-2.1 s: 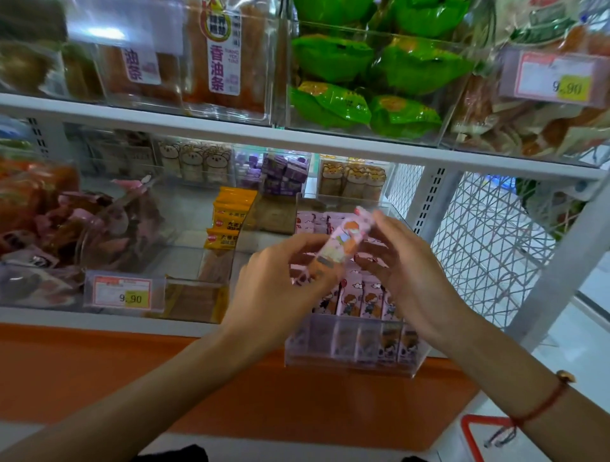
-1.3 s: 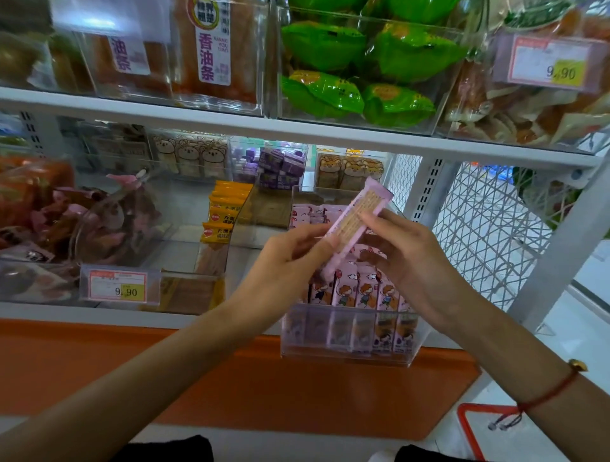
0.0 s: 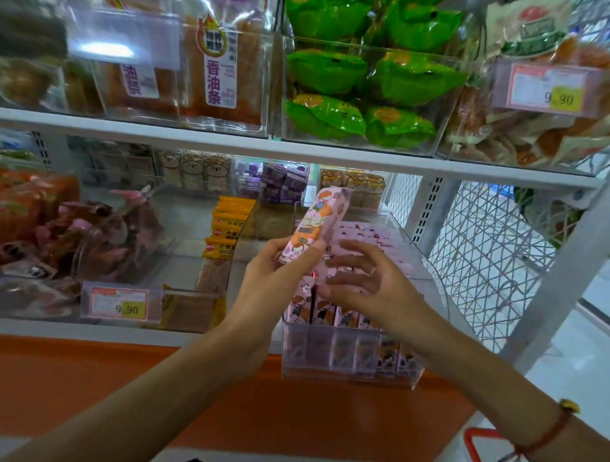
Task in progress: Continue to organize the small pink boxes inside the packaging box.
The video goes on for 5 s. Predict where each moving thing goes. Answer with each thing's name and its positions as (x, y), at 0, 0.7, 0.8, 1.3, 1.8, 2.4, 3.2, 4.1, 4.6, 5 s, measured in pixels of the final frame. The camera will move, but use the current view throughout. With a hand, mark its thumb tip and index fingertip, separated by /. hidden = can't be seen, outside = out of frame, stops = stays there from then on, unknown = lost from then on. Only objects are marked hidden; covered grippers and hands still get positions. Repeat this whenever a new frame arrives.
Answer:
small pink cartoon snack box: (315, 227) (326, 251) (318, 252) (268, 206) (314, 205) hidden hidden hidden hidden hidden
small pink cartoon snack box: hidden hidden hidden hidden hidden hidden (317, 218) (344, 252) (348, 263) (370, 261)
left hand: (323, 244)/(316, 232) (331, 264)/(317, 196) (318, 258)/(316, 208) (273, 214)/(257, 188) (320, 209)/(318, 184) (325, 225)/(328, 216) (310, 189)/(316, 194) (352, 286)/(344, 246) (349, 292)/(350, 237) (355, 279)/(360, 255)
right hand: (320, 291)/(334, 237) (336, 286)/(330, 244) (329, 287)/(324, 246) (318, 229)/(318, 230) (324, 251)/(314, 243) (326, 255)/(317, 242) (338, 259)/(333, 260) (343, 256)/(340, 245) (361, 253)/(367, 237) (386, 243)/(360, 235)

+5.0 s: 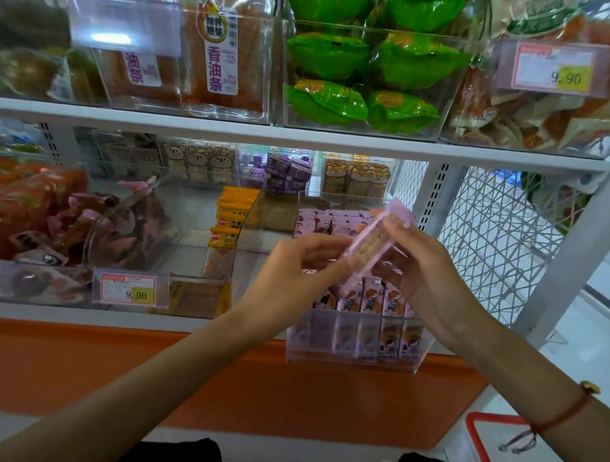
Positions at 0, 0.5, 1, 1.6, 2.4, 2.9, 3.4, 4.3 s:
small pink cartoon snack box: (372, 246) (353, 247) (353, 249) (359, 246) (361, 227) (328, 215) (324, 227) hidden
left hand: (357, 263)/(362, 240) (333, 229)/(338, 253) (346, 267)/(348, 232) (358, 263)/(349, 236) (321, 245)/(310, 206) (302, 260)/(296, 230) (303, 258)/(293, 227) (332, 198)/(329, 199)
right hand: (387, 228)/(362, 221) (389, 225)/(374, 237) (349, 273)/(355, 226) (378, 233)/(365, 236) (375, 229)/(375, 219) (325, 223)/(319, 200) (319, 228)/(315, 218) (342, 273)/(337, 248)

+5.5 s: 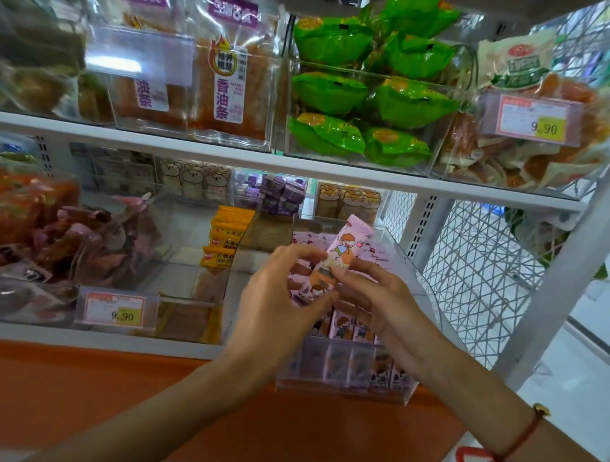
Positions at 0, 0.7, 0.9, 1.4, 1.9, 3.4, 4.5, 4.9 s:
small pink cartoon snack box: (340, 254) (350, 268) (349, 284) (339, 258) (345, 258) (320, 243) hidden hidden
left hand: (342, 290)/(335, 253) (347, 280)/(350, 252) (344, 280)/(353, 279) (330, 277)/(338, 242) (340, 258)/(337, 247) (319, 254)/(309, 216) (325, 252)/(330, 247) (328, 262)/(322, 262)
right hand: (334, 274)/(330, 262) (361, 260)/(346, 250) (361, 256)/(344, 265) (357, 272)/(351, 241) (374, 258)/(345, 263) (337, 287)/(342, 236) (342, 296)/(340, 271) (344, 303)/(334, 278)

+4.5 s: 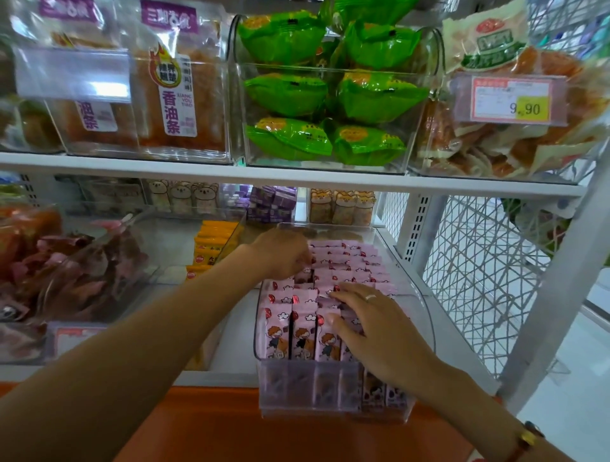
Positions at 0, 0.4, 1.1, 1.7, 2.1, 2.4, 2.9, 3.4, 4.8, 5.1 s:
small pink cartoon snack box: hidden hidden (303, 275) (318, 268) (314, 292) (312, 282) (305, 278) (313, 300) (281, 259) (277, 239)
left hand: (310, 261)/(316, 255) (312, 272)/(307, 272) (273, 266)/(279, 230) (310, 307)/(308, 265) (319, 326)/(314, 270) (311, 309)/(308, 264) (298, 306)/(315, 268) (316, 280)/(305, 304) (284, 263)/(269, 236) (285, 244)/(279, 214)
right hand: (325, 309)/(324, 281) (327, 318)/(316, 291) (295, 293)/(299, 266) (330, 279)/(316, 273) (334, 278)/(329, 269) (323, 295)/(334, 260) (323, 285)/(327, 254) (325, 283)/(322, 258) (305, 285)/(309, 258) (320, 298)/(323, 260)

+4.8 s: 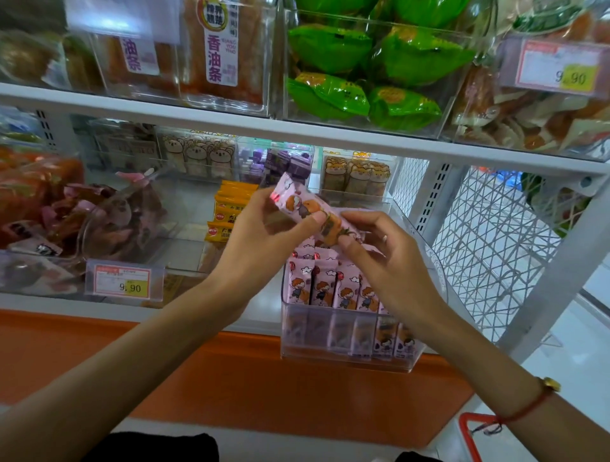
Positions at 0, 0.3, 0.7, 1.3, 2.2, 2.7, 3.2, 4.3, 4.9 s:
small pink cartoon snack box: (315, 213) (310, 195) (319, 220) hidden hidden hidden hidden hidden hidden
small pink cartoon snack box: hidden hidden hidden hidden (335, 210) (355, 234) (350, 238) (351, 254) (366, 232)
left hand: (320, 215)/(302, 191) (318, 200)/(313, 171) (329, 223)/(325, 208) (335, 230)/(335, 231) (325, 182)/(328, 181) (357, 269)/(346, 231) (351, 264)/(354, 218) (344, 241)/(358, 267) (354, 240)/(355, 221)
right hand: (336, 238)/(339, 215) (344, 256)/(348, 222) (343, 270)/(340, 248) (345, 269)/(338, 247) (337, 238)/(336, 200) (345, 238)/(340, 234) (370, 229)/(368, 215) (370, 232)/(365, 227) (387, 222)/(367, 207)

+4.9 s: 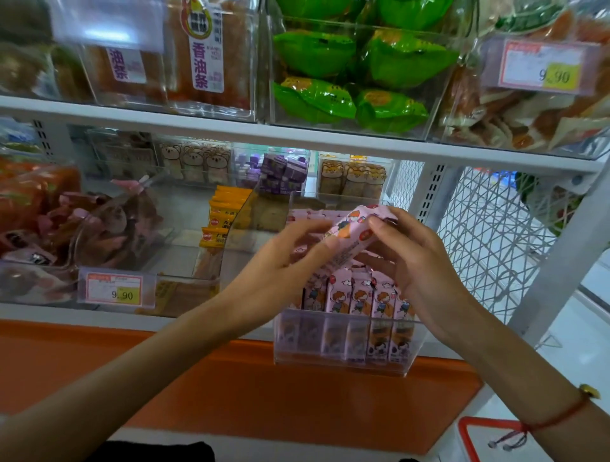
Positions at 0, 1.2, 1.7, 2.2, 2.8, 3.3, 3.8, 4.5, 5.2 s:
small pink cartoon snack box: (354, 235) (312, 226) hidden hidden hidden hidden hidden hidden hidden
small pink cartoon snack box: (314, 298) (314, 298) (314, 298) (320, 239) (334, 240) (345, 233) (347, 246) (335, 237) (338, 235)
left hand: (340, 243)/(344, 224) (318, 234)/(321, 211) (339, 241)/(336, 233) (330, 203)/(328, 202) (341, 271)/(331, 226) (327, 254)/(336, 215) (335, 254)/(348, 253) (317, 256)/(322, 225) (341, 267)/(324, 237)
right hand: (373, 225)/(355, 210) (333, 275)/(333, 249) (334, 273)/(330, 247) (329, 281)/(333, 247) (346, 238)/(334, 235) (360, 236)/(347, 220) (370, 225)/(361, 230) (354, 240)/(343, 222) (354, 228)/(355, 193)

